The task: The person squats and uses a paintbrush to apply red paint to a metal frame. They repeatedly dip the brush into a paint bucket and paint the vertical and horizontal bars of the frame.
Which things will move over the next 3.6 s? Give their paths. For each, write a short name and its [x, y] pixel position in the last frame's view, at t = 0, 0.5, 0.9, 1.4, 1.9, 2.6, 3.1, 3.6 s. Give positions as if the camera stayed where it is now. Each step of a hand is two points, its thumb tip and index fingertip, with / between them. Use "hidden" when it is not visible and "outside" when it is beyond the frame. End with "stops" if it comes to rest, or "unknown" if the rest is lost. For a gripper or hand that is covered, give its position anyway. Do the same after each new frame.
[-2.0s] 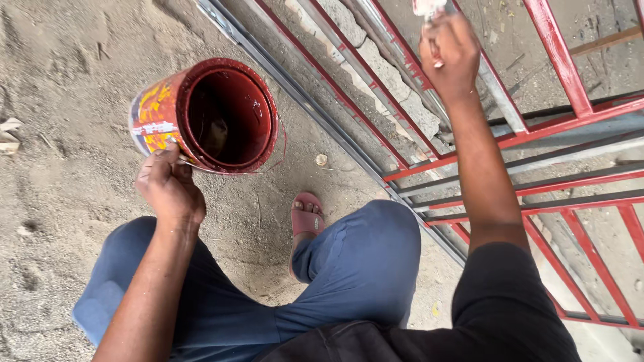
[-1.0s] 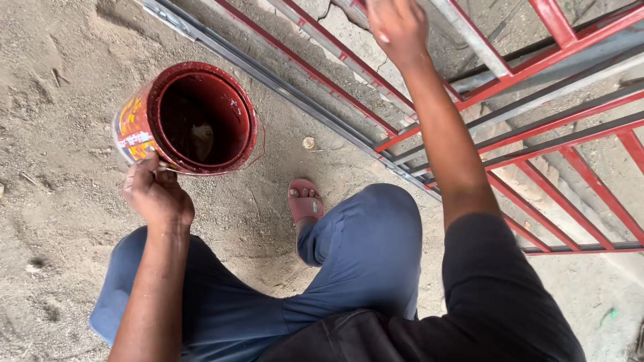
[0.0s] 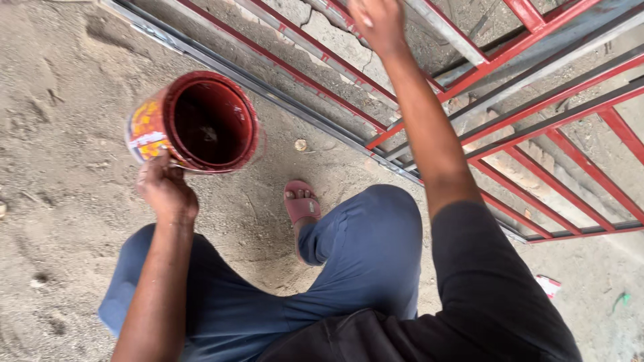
red paint bucket with colorful label: [193, 122] [206, 121] [207, 122] [202, 117] [197, 122] [197, 118] [204, 119] [197, 120]
paintbrush with red bristles: [307, 69] [275, 92] [233, 127] [266, 113] [272, 100] [415, 61] [428, 76] [433, 85]
left hand: [161, 153]/[159, 156] [178, 144]/[179, 154] [190, 144]/[192, 156] [177, 135]/[181, 148] [181, 134]/[185, 147] [173, 134]/[178, 144] [176, 138]/[180, 146] [168, 140]/[165, 152]

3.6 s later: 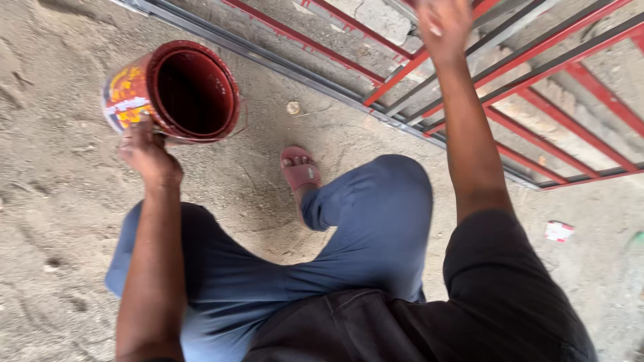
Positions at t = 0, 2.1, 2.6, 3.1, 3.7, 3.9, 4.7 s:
red paint bucket with colorful label: [172, 93] [242, 104] [228, 100] [216, 101] [221, 106] [225, 109] [209, 103]
paintbrush with red bristles: [432, 19] [407, 49] [480, 82] [358, 15] [255, 119] [246, 118] [275, 95]
left hand: [144, 118]/[144, 132] [202, 120]/[196, 128] [190, 118]/[185, 127] [175, 124]/[169, 134] [195, 120]/[192, 139] [207, 122]/[209, 137] [191, 112]/[195, 127]
right hand: [422, 3]/[427, 5] [405, 37]/[409, 45] [474, 60]/[480, 58] [333, 2]/[345, 24] [257, 121]/[261, 119] [248, 117]/[247, 114] [287, 103]/[289, 97]

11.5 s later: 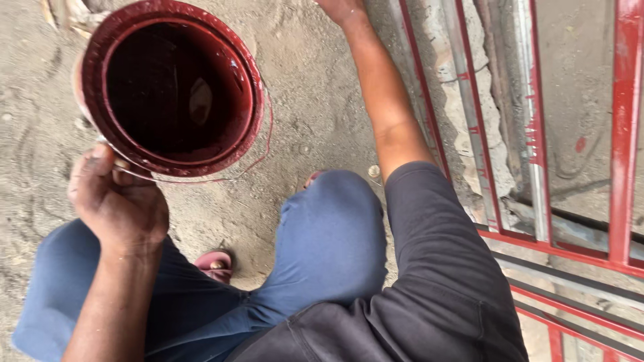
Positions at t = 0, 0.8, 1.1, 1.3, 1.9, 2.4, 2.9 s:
red paint bucket with colorful label: [168, 88] [170, 84] [174, 77] [209, 72] [300, 116] stops
paintbrush with red bristles: hidden hidden [427, 42] [427, 59] [337, 132] [334, 128] [392, 154]
left hand: [100, 149]/[100, 151] [106, 143]/[108, 151] [112, 126]/[114, 134] [159, 103]/[157, 116] [268, 110]/[259, 127] [275, 108]/[269, 125] [282, 109]/[279, 124]

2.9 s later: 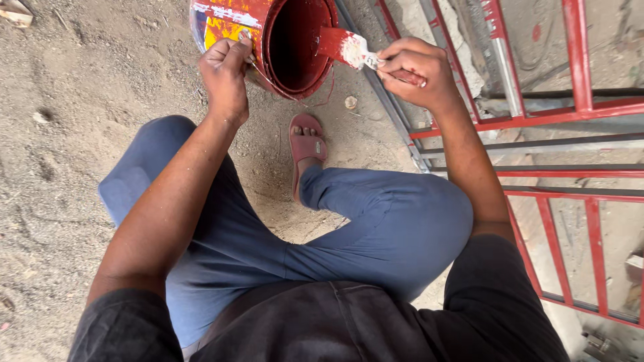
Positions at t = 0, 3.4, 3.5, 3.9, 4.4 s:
red paint bucket with colorful label: [266, 40] [190, 33] [190, 30] [204, 35] [207, 27]
paintbrush with red bristles: [362, 55] hidden outside outside outside
left hand: [244, 42]/[246, 58] [164, 65]/[167, 82] [163, 63]/[168, 80] [172, 63]/[175, 82] [172, 56]/[173, 74]

